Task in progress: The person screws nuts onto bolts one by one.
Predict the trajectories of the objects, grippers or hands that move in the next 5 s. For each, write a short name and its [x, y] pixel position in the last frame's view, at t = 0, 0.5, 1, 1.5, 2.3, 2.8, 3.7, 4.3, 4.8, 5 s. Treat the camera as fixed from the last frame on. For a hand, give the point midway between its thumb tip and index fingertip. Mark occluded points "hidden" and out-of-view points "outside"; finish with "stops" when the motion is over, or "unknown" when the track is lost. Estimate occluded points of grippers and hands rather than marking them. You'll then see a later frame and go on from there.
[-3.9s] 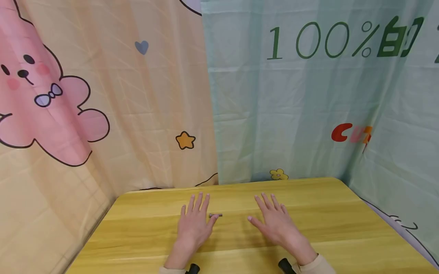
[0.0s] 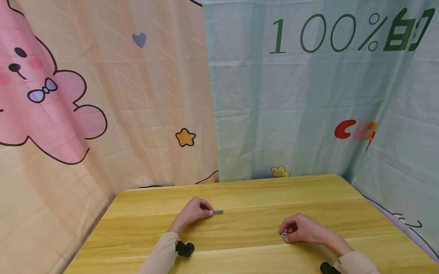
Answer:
silver metal bolt: [217, 212] [216, 206] [217, 201] [218, 198] [219, 195] [220, 194] stops
small silver hex nut: [284, 234] [284, 234] [284, 235] [284, 234] [282, 234] [278, 229] [266, 213] [263, 205] [261, 201] [260, 200]
left hand: [211, 215] [210, 210] [211, 205] [212, 201] [212, 198] [213, 197] stops
right hand: [281, 239] [282, 239] [281, 239] [281, 239] [280, 238] [277, 233] [264, 216] [261, 208] [258, 204] [257, 203]

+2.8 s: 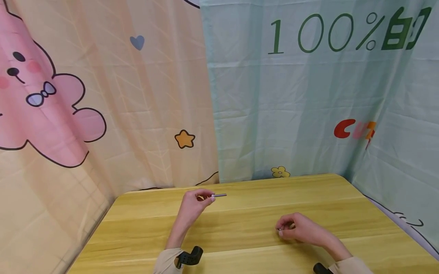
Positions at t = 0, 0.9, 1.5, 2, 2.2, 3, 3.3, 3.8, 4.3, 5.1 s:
silver metal bolt: [219, 196] [223, 196] [223, 196] [223, 196] [223, 195] [223, 195] [224, 195] [225, 196] [227, 195] [231, 195]
small silver hex nut: [279, 230] [266, 214] [263, 206] [261, 201] [260, 201] [250, 197] [249, 197] [246, 195] [245, 194] [242, 194]
left hand: [213, 199] [216, 199] [216, 199] [216, 199] [216, 199] [217, 198] [217, 198] [218, 199] [220, 198] [225, 198]
right hand: [277, 234] [265, 217] [261, 209] [258, 204] [257, 204] [248, 200] [246, 199] [244, 197] [243, 196] [240, 196]

